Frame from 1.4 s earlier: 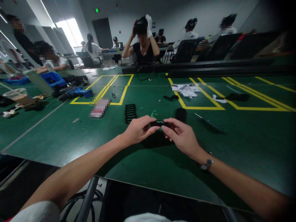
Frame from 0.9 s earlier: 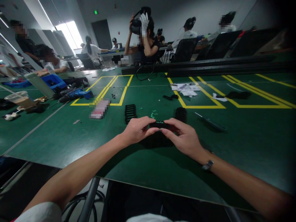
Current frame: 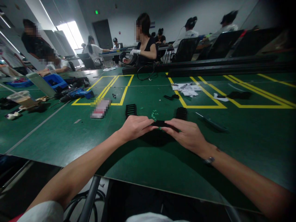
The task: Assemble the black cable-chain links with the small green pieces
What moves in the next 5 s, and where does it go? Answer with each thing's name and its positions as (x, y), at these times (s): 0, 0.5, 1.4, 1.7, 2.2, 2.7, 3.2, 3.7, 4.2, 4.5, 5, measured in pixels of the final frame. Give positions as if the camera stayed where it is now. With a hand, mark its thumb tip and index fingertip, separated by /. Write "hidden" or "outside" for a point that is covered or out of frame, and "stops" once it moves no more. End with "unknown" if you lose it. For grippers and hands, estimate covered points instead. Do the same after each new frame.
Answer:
black open-frame chain link: (157, 124) (157, 125) (156, 125) (157, 126) (159, 126) (159, 126) (158, 127) (158, 124) (161, 130) (162, 131) (157, 131)
black chain link with green pieces: (162, 124) (163, 125) (161, 126) (161, 127) (163, 127) (164, 127) (162, 127) (164, 125) (165, 133) (166, 136) (163, 136)
left hand: (155, 129)/(155, 123) (158, 131)/(155, 125) (157, 130)/(159, 122) (157, 130)/(160, 122) (158, 131)/(162, 122) (158, 131)/(161, 123) (160, 133)/(159, 129) (158, 130)/(157, 128) (160, 136)/(162, 125) (161, 134)/(163, 131) (164, 132)/(160, 130)
right hand: (164, 129)/(161, 125) (165, 131)/(162, 127) (163, 127)/(160, 123) (163, 128)/(160, 124) (165, 128)/(162, 123) (166, 127)/(162, 124) (165, 124)/(161, 124) (163, 127)/(162, 127) (165, 127)/(165, 133) (163, 124)/(163, 133) (161, 123)/(159, 129)

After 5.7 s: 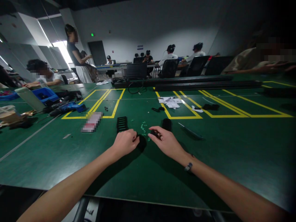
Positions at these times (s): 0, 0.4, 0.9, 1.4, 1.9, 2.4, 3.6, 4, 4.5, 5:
black open-frame chain link: (137, 138) (139, 139) (143, 141) (146, 141) (142, 142) (142, 142) (142, 140) (138, 137) (137, 137) (136, 138)
left hand: (138, 137)/(133, 142) (143, 138)/(141, 137) (150, 146)/(147, 140) (149, 147)/(145, 145) (147, 144)/(146, 143) (147, 144)/(147, 144) (143, 141)/(143, 140) (140, 137)/(142, 136) (139, 138)/(141, 138) (139, 137)/(138, 138)
right hand: (150, 135)/(149, 130) (151, 134)/(149, 128) (147, 140)/(144, 133) (147, 137)/(145, 134) (149, 137)/(146, 132) (150, 139)/(146, 134) (150, 138)/(148, 138) (152, 137)/(149, 132) (153, 137)/(150, 137) (151, 143)/(146, 141)

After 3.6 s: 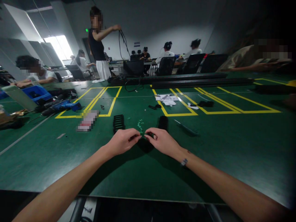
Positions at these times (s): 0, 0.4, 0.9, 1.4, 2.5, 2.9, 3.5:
black open-frame chain link: (138, 138) (135, 134) (133, 135) (132, 136) (135, 140) (134, 139) (130, 138)
left hand: (139, 138)/(140, 138) (137, 135)/(138, 134) (136, 136)/(137, 135) (136, 135)/(134, 136) (138, 141)/(137, 142) (137, 138)/(137, 139) (131, 127)/(125, 133)
right hand: (147, 135)/(145, 135) (148, 134)/(145, 130) (149, 134)/(146, 134) (147, 140)/(142, 138) (148, 138)/(144, 135) (148, 137)/(143, 136) (153, 132)/(166, 138)

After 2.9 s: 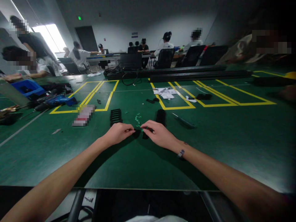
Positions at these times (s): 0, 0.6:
left hand: (134, 132)/(134, 133) (128, 120)/(121, 127)
right hand: (146, 129)/(140, 129) (150, 124)/(163, 130)

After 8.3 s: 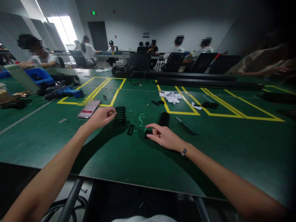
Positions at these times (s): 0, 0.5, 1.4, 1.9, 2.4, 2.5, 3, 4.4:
left hand: (117, 115)/(116, 116) (119, 126)/(119, 125) (119, 125)/(120, 124) (123, 120)/(128, 116) (122, 120)/(127, 117) (122, 120)/(127, 117) (123, 121)/(127, 118) (125, 126)/(127, 120)

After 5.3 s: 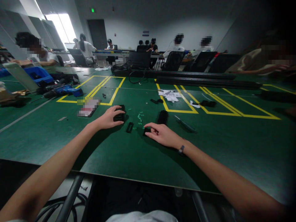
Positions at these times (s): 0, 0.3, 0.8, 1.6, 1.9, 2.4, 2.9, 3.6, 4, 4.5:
left hand: (122, 123)/(126, 113) (123, 123)/(125, 112) (118, 123)/(121, 109) (117, 123)/(121, 109) (114, 113)/(116, 107) (110, 110)/(112, 108) (111, 108)/(112, 105) stops
right hand: (147, 134)/(144, 129) (147, 134)/(144, 129) (147, 134)/(144, 129) (147, 134)/(144, 129) (147, 134)/(144, 128) (133, 100)/(135, 97) (125, 89)/(125, 91) (125, 91)/(124, 94) stops

